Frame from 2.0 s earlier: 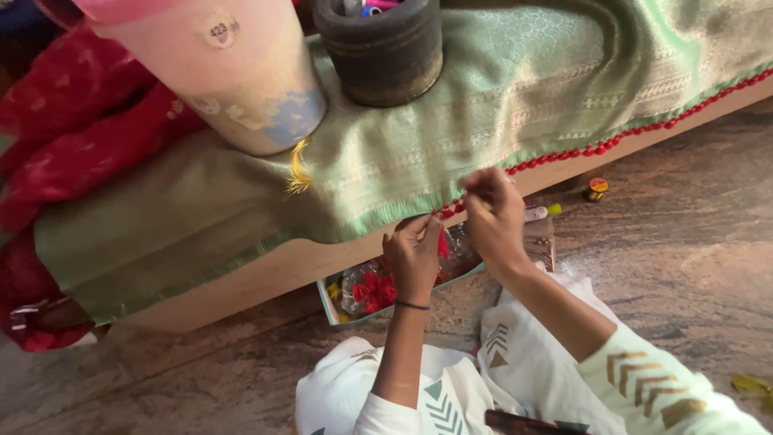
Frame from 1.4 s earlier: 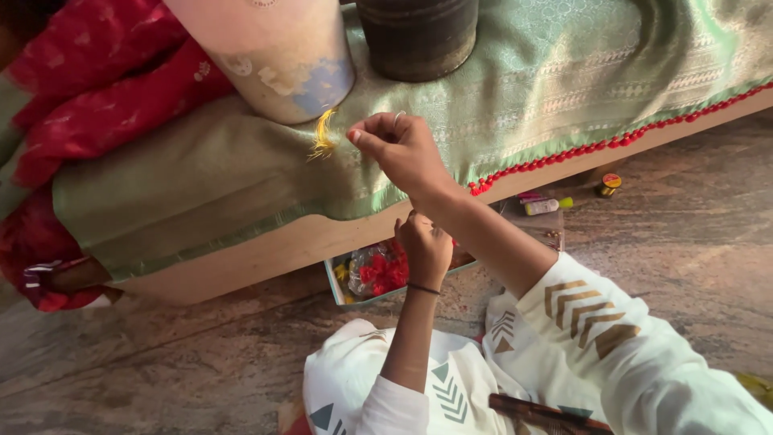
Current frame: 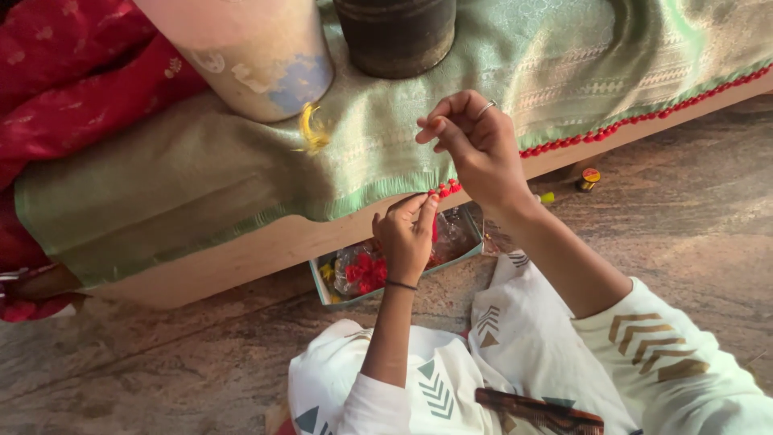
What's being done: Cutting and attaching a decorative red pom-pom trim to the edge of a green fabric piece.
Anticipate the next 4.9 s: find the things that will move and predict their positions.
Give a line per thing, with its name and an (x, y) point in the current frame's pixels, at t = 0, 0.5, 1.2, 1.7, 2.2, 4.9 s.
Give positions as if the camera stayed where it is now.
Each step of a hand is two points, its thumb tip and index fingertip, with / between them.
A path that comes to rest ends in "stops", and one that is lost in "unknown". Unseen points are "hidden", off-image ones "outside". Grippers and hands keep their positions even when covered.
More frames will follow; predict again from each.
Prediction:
thin gold thread strand: hidden hidden (362, 125) (390, 166) (416, 165) hidden
right hand: (436, 121)/(435, 120) (344, 123)/(338, 119) (387, 118)/(389, 119) (423, 163)/(420, 166) (428, 153)/(427, 146) outside/(737, 338)

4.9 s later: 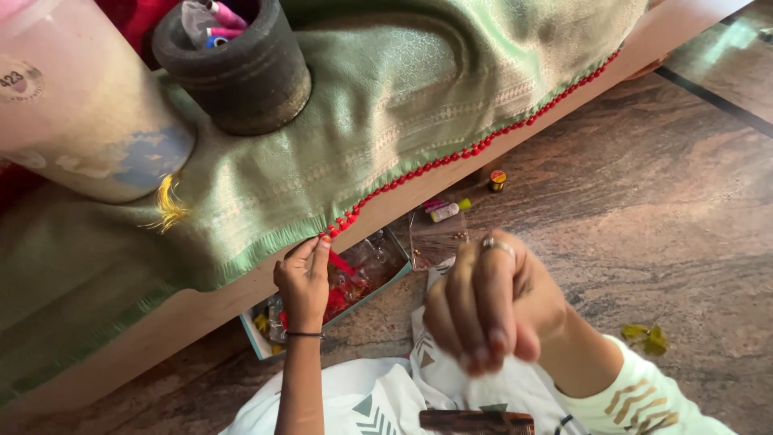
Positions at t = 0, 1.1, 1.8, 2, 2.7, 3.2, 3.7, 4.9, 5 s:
left hand: (324, 239)/(322, 236) (322, 239)/(323, 237) (329, 241)/(342, 244) (331, 241)/(343, 246) (336, 239)/(343, 237) (335, 244)/(335, 240) stops
right hand: (542, 352)/(513, 349) (502, 413)/(477, 390) (344, 234)/(336, 231) (345, 235)/(336, 236) (346, 212)/(346, 216) (314, 234)/(321, 229) (342, 247)/(331, 238) stops

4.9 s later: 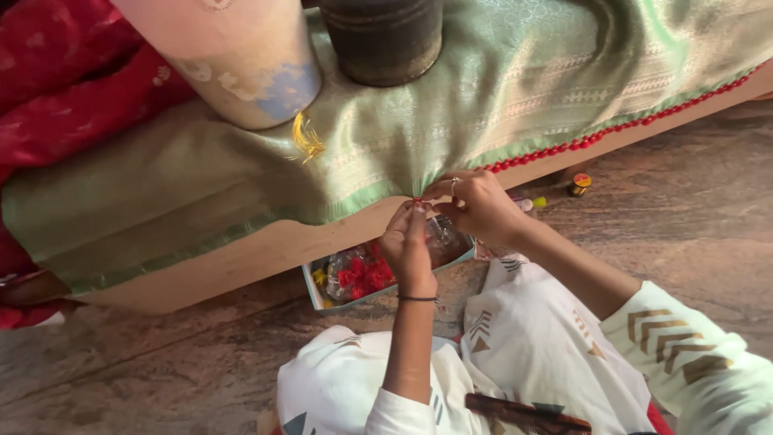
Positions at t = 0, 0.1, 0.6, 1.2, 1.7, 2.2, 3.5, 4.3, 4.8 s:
red silk thread bundle: (428, 236) (427, 236) (414, 227) (412, 229) (410, 231) (429, 236) (432, 233) (430, 229) (437, 231)
left hand: (420, 207)/(427, 200) (419, 208)/(428, 202) (424, 206)/(421, 204) (422, 203)/(421, 199) (418, 203)/(416, 197) (418, 205)/(426, 199) (429, 203)/(427, 207) (444, 209)/(437, 197) (421, 193)/(422, 194)
right hand: (439, 206)/(424, 196) (436, 213)/(423, 197) (460, 213)/(439, 205) (434, 201)/(422, 196) (453, 211)/(438, 199) (473, 193)/(463, 183) (445, 190)/(448, 192) (438, 188)/(434, 189) (435, 209)/(437, 203)

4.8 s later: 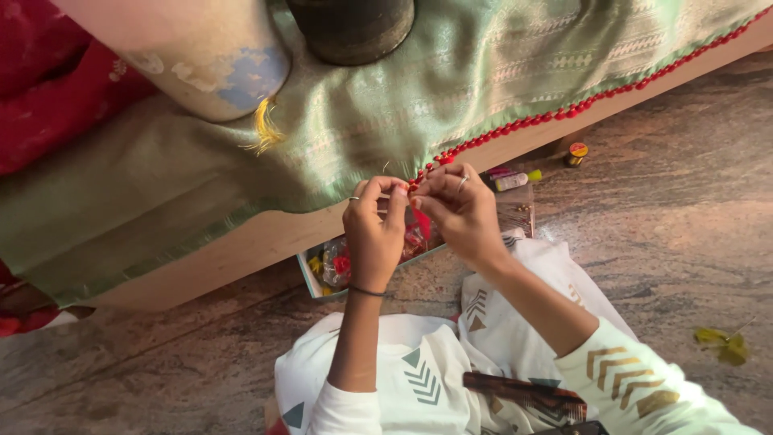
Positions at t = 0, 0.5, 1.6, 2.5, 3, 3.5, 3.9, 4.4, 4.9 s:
red silk thread bundle: (422, 221) (424, 211) (421, 214) (416, 211) (414, 207) (426, 210) (422, 206) stops
thin gold thread strand: (406, 187) (411, 183) hidden hidden hidden hidden hidden (417, 176) (419, 177)
right hand: (419, 199)/(420, 192) (428, 188)/(426, 179) (433, 187)/(432, 184) (426, 196)/(431, 196) (432, 182)/(434, 183) (430, 180)/(431, 179) (423, 173)/(417, 163) (429, 180)/(426, 174) (435, 179)/(437, 177)

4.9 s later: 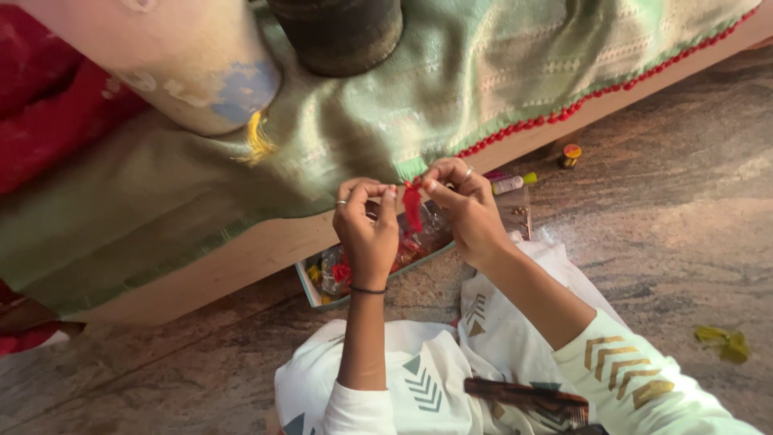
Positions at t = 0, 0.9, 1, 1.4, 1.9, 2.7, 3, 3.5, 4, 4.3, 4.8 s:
black-handled scissors: (577, 431) (577, 431) (577, 431) (577, 431) (597, 426) (598, 348) (660, 231) (617, 232) (613, 238) (642, 237) (655, 213)
red silk thread bundle: (413, 208) (421, 210) (420, 213) (404, 196) (417, 198) (415, 201) (411, 190) (416, 215) (420, 215) (407, 179) (416, 202)
left hand: (392, 188)/(389, 192) (392, 176)/(401, 200) (386, 180)/(400, 199) (413, 195)/(395, 176) (405, 181)/(399, 192) (391, 190)/(395, 190) (392, 193)/(397, 192) (392, 196)/(392, 200) (393, 194)/(393, 198) (395, 181)/(385, 171) (397, 184)/(401, 191)
right hand: (425, 187)/(426, 185) (412, 167)/(412, 166) (411, 173)/(413, 168) (559, 367)/(558, 359) (623, 431)/(618, 424) (616, 405)/(618, 387) (558, 318)/(568, 320) (532, 280)/(554, 301) (532, 278)/(551, 291) (558, 268)/(580, 284) (568, 251)/(589, 261)

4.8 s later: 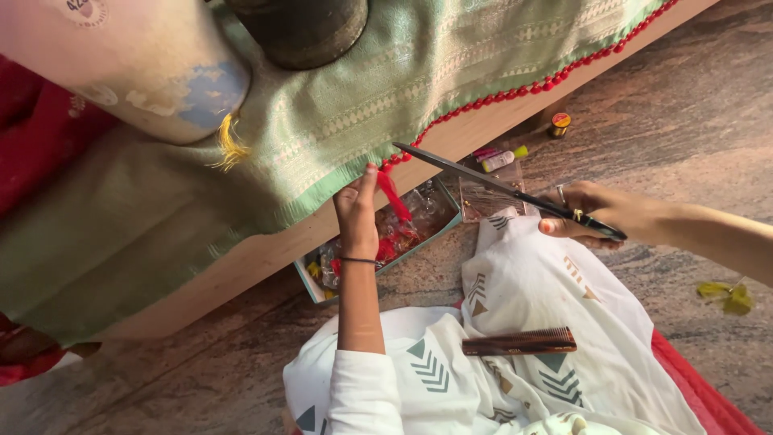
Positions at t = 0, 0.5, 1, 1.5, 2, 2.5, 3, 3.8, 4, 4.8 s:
black-handled scissors: (513, 195) (503, 182) (491, 170) (477, 170) (477, 167) (482, 167) (489, 170) (540, 340) (537, 400) (532, 401)
red silk thread bundle: (393, 196) (398, 220) (392, 218) (392, 222) (392, 226) (393, 225) (392, 216) (380, 229) (383, 227) (490, 287)
left hand: (371, 180)/(377, 186) (384, 186)/(399, 185) (380, 191)/(395, 185) (378, 193)/(392, 189) (377, 192)/(393, 195) (379, 189)/(391, 194) (380, 189)/(391, 192) (364, 204)/(376, 198) (366, 206)/(380, 201) (346, 218)/(350, 216)
right hand: (540, 227)/(566, 235) (535, 215)/(541, 195) (541, 203)/(558, 174) (529, 187)/(521, 162) (522, 200)/(517, 171) (526, 205)/(531, 169) (526, 211)/(534, 181) (583, 368)/(575, 346) (596, 409)/(577, 393) (514, 286)/(524, 298)

